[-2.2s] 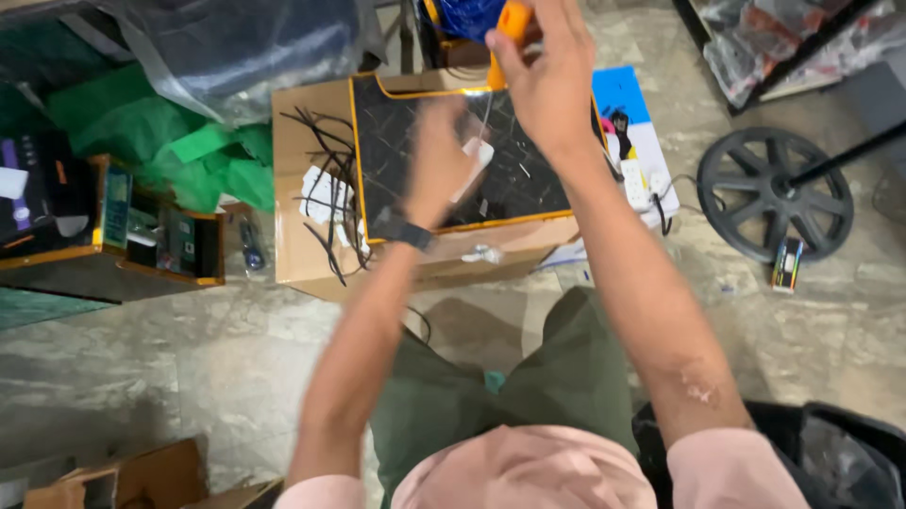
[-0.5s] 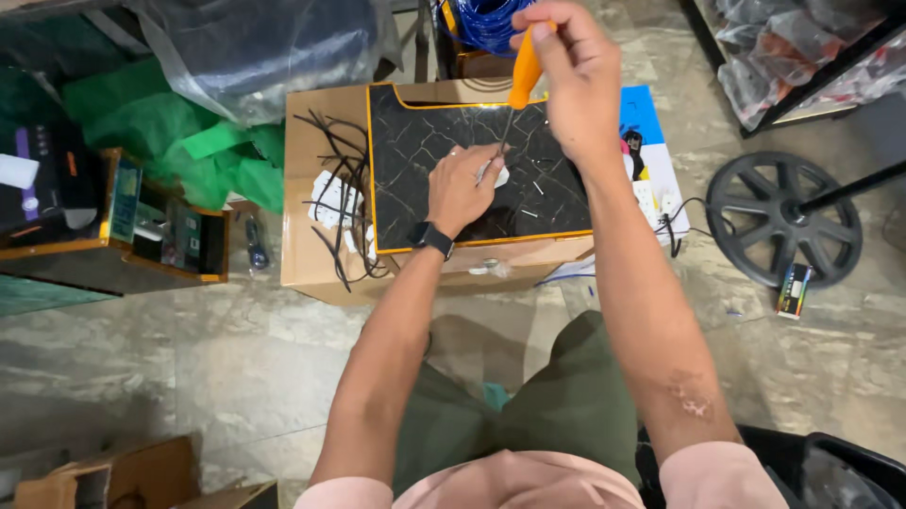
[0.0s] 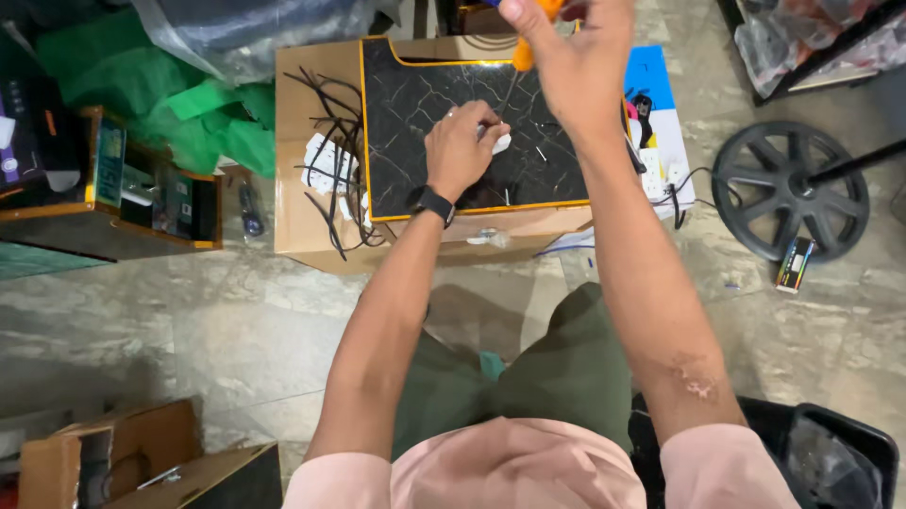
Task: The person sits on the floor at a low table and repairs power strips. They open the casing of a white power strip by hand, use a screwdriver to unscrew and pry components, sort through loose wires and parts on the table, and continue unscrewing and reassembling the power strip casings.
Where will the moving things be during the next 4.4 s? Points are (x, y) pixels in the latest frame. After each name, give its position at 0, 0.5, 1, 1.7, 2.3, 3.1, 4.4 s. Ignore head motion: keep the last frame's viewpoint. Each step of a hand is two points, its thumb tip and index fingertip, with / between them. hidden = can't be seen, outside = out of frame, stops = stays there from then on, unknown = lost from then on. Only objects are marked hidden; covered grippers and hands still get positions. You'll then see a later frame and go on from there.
orange-handled screwdriver: (521, 62) (524, 57) (513, 57) (516, 54) (511, 62) (594, 84) (579, 97)
left hand: (504, 126)/(493, 126) (500, 125)/(501, 121) (505, 129)/(499, 121) (506, 129)/(498, 125) (491, 147)/(495, 130) (493, 134)/(491, 130) (496, 208)/(501, 198)
right hand: outside (493, 69)/(515, 18) (503, 76)/(510, 34) (496, 90)/(500, 69) (495, 99)/(501, 87) (578, 113)/(574, 96) (571, 125)/(566, 113)

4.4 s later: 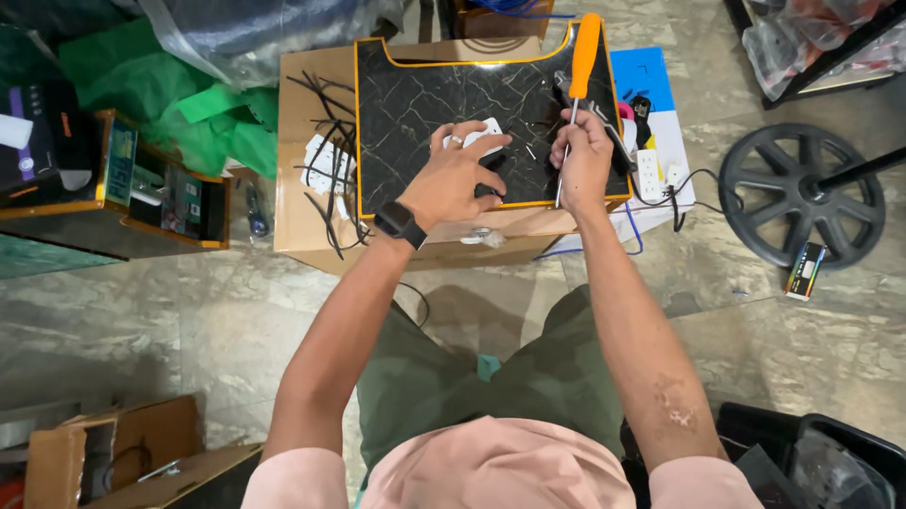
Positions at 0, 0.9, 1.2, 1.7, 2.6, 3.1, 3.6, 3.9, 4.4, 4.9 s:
orange-handled screwdriver: (576, 99) (591, 104) (574, 67) (509, 51) (485, 72) (469, 77) (470, 84) (466, 74) (466, 81) (476, 78)
white power strip body: (476, 139) (476, 147) (484, 146) (483, 149) (490, 146) stops
white power strip back cover: (476, 134) (476, 142) (484, 142) (482, 147) (489, 144) stops
left hand: (490, 208)/(495, 199) (476, 172)/(464, 116) (480, 170)/(468, 121) (480, 166)/(475, 135) stops
right hand: (568, 127)/(563, 114) (586, 110)/(576, 112) (562, 69)/(561, 58) (505, 48)/(495, 43) (459, 79)/outside (452, 30)/outside (463, 26)/(484, 8) (463, 6)/outside (468, 20)/outside (467, 12)/outside

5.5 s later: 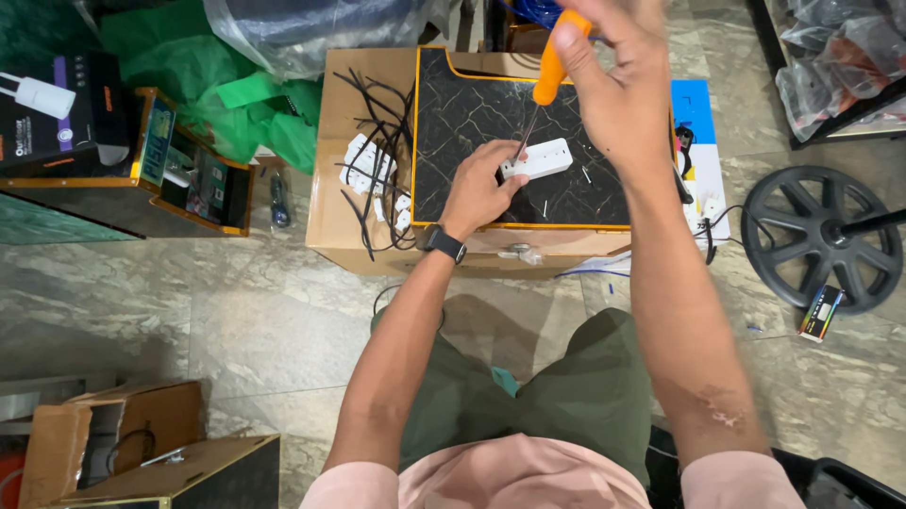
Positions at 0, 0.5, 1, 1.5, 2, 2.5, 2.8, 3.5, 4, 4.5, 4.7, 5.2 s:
orange-handled screwdriver: (545, 92) (558, 94) (536, 96) (547, 88) (539, 91) (629, 53) (601, 128) (598, 136) stops
white power strip body: (538, 163) (537, 164) (537, 165) (530, 163) (528, 163) (530, 158) (532, 157) (528, 153) (528, 153) (527, 161) (525, 156) (521, 152)
white power strip back cover: (538, 158) (537, 159) (537, 161) (530, 160) (528, 161) (530, 154) (531, 153) (527, 150) (527, 150) (526, 157) (525, 153) (521, 147)
left hand: (524, 181)/(521, 157) (516, 173)/(523, 140) (517, 162)/(521, 152) (523, 175)/(519, 147) (509, 171)/(518, 146) (511, 161)/(513, 151) (516, 165)/(519, 158) (547, 172)/(565, 166) (538, 207)/(539, 203) (517, 190)/(511, 142) (515, 183)/(510, 144) (508, 171)/(504, 130)
right hand: (558, 36)/(565, 8) (575, 33)/(591, 16) (516, 109)/(534, 71) (531, 115)/(536, 75) (530, 120)/(527, 94) (615, 93)/(617, 67) (605, 152)/(603, 128) (604, 168)/(595, 147) (592, 163)/(590, 155) (590, 163)/(588, 159) (601, 155)/(599, 149) (598, 157)/(603, 147)

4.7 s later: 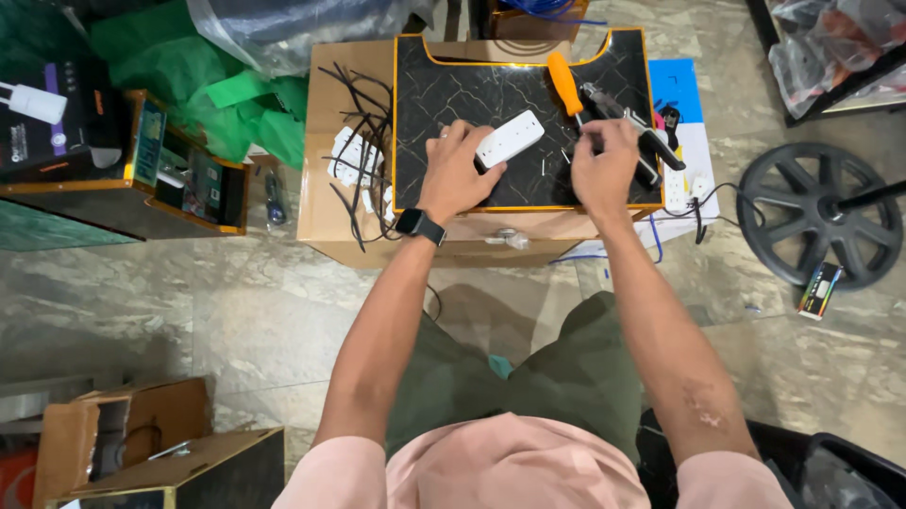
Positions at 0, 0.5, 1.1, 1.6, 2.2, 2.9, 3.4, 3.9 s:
white power strip body: (508, 141) (504, 137) (457, 149) (463, 151) (463, 151) (467, 146) (474, 149) (474, 149)
white power strip back cover: (508, 139) (504, 132) (460, 149) (465, 151) (466, 151) (470, 147) (477, 150) (478, 149)
left hand: (501, 169)/(494, 130) (493, 157)/(487, 116) (449, 125)/(466, 106) (461, 130)/(472, 102) (460, 128)/(472, 100) (463, 122)/(473, 108) (471, 125)/(482, 105) (480, 126)/(486, 106)
right hand: (586, 137)/(584, 131) (583, 139)/(588, 130) (482, 132)/(479, 125) (477, 121)/(476, 114) (485, 120)/(484, 118) (571, 160)/(579, 159) (541, 129)/(541, 124) (497, 127)/(494, 119)

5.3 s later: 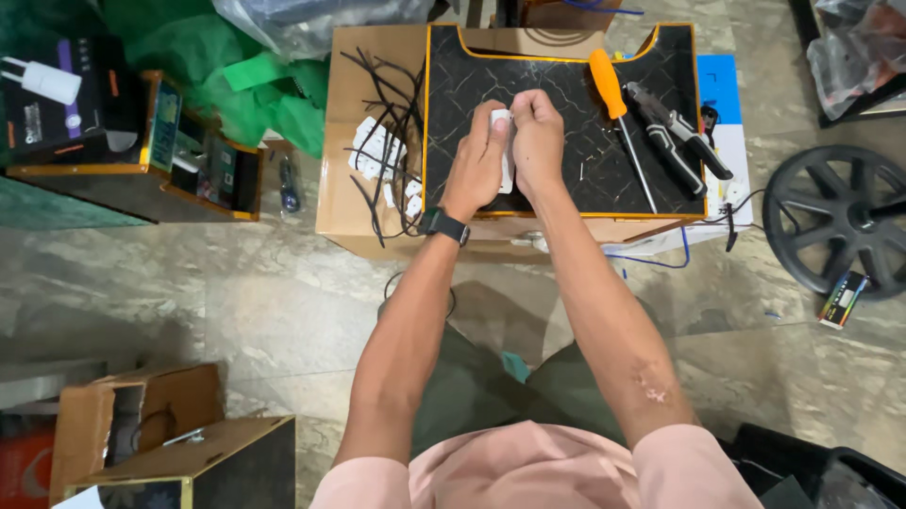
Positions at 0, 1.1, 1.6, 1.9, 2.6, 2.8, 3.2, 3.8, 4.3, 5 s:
white power strip body: (503, 151) (500, 149) (498, 150) (500, 145) (501, 139) (512, 145) (521, 147) (529, 145) (534, 145) (519, 146)
white power strip back cover: (505, 151) (501, 147) (511, 149) (510, 147) (534, 162) (539, 177) (544, 178) (548, 177) (560, 176) (560, 176)
left hand: (499, 120)/(501, 105) (495, 113)/(503, 105) (494, 114)/(498, 106) (502, 113)/(498, 100) (518, 128)/(500, 97) (535, 148)/(514, 103) (541, 155)/(520, 105) (546, 164)/(530, 105) (552, 156)/(539, 106) (541, 145)/(545, 123)
right hand: (518, 94)/(510, 106) (513, 106)/(512, 109) (507, 95)/(507, 107) (513, 97)/(509, 103) (556, 127)/(562, 123) (544, 139)/(550, 135) (549, 133)/(554, 135) (550, 138)/(561, 138) (555, 130)/(567, 136) (585, 97)/(594, 103)

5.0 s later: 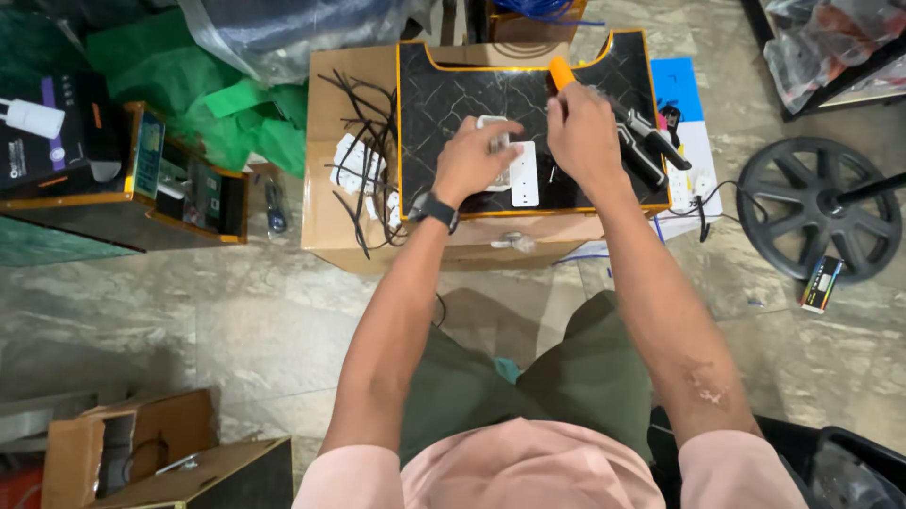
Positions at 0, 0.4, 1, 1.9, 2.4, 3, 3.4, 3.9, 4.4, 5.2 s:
orange-handled screwdriver: (580, 117) (580, 117) (580, 117) (580, 117) (580, 117) (592, 97) (550, 59) (550, 64) (520, 74) (527, 73)
white power strip body: (494, 153) (492, 152) (471, 121) (457, 102) (478, 106) (490, 126) (479, 130) (496, 138) (500, 143) (498, 145)
left hand: (514, 151)/(517, 129) (483, 141)/(497, 105) (458, 123)/(443, 91) (456, 122)/(434, 118) (477, 128)/(457, 97) (500, 143)/(489, 102) (470, 142)/(475, 108) (482, 145)/(498, 127) (487, 148)/(505, 135) (487, 149)/(505, 137)
right hand: (552, 102)/(561, 108) (555, 137)/(566, 124) (538, 118)/(536, 109) (507, 128)/(513, 107) (536, 117)/(530, 115) (583, 87)/(597, 71) (553, 60)/(577, 13) (552, 63)/(569, 31) (524, 70)/(536, 34) (530, 71)/(546, 34)

